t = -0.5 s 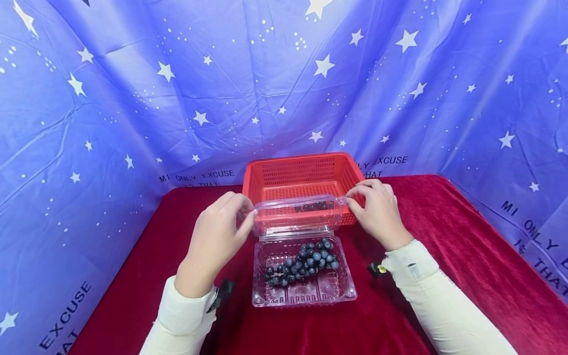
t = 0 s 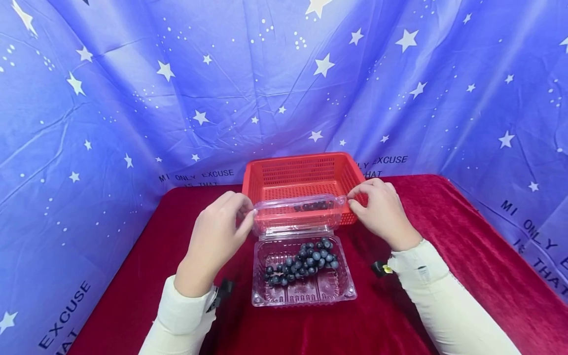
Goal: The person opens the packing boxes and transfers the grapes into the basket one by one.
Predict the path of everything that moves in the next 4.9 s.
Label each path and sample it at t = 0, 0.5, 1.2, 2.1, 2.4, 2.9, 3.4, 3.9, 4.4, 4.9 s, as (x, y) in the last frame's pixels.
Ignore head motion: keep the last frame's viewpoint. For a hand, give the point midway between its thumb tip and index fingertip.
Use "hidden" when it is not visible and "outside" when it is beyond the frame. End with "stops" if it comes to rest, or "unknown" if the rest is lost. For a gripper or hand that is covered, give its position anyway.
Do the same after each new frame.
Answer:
right hand: (359, 200) (359, 210) (353, 229) (344, 252) (344, 255) (343, 257) (340, 251) (344, 258) (343, 259) (342, 265)

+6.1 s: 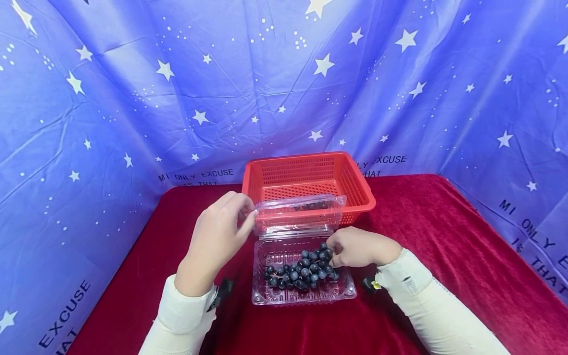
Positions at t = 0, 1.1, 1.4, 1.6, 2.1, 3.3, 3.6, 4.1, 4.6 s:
large bunch of dark grapes: (305, 271) (306, 274) (306, 273) (306, 274) (307, 275) (306, 265) (308, 259) (314, 254) (319, 251)
right hand: (345, 263) (346, 263) (350, 260) (352, 257) (349, 254) (339, 244) (338, 239) (340, 234) (343, 232)

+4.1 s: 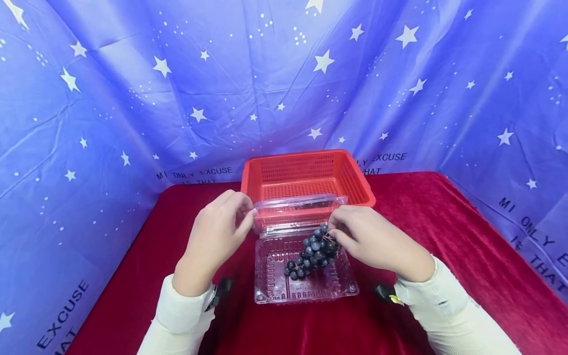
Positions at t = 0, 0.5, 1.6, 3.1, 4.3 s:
large bunch of dark grapes: (314, 253) (320, 250) (334, 237) (346, 226) (360, 215)
right hand: (340, 233) (344, 232) (354, 219) (371, 209) (386, 194)

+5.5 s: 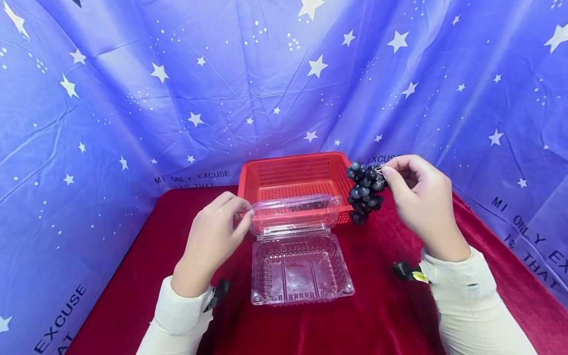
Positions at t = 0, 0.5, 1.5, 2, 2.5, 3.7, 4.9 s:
large bunch of dark grapes: (366, 189) (366, 178) (356, 171) (346, 177) (340, 181) (337, 187) (333, 195)
right hand: (393, 168) (397, 162) (386, 164) (372, 171) (364, 176) (359, 184) (357, 191)

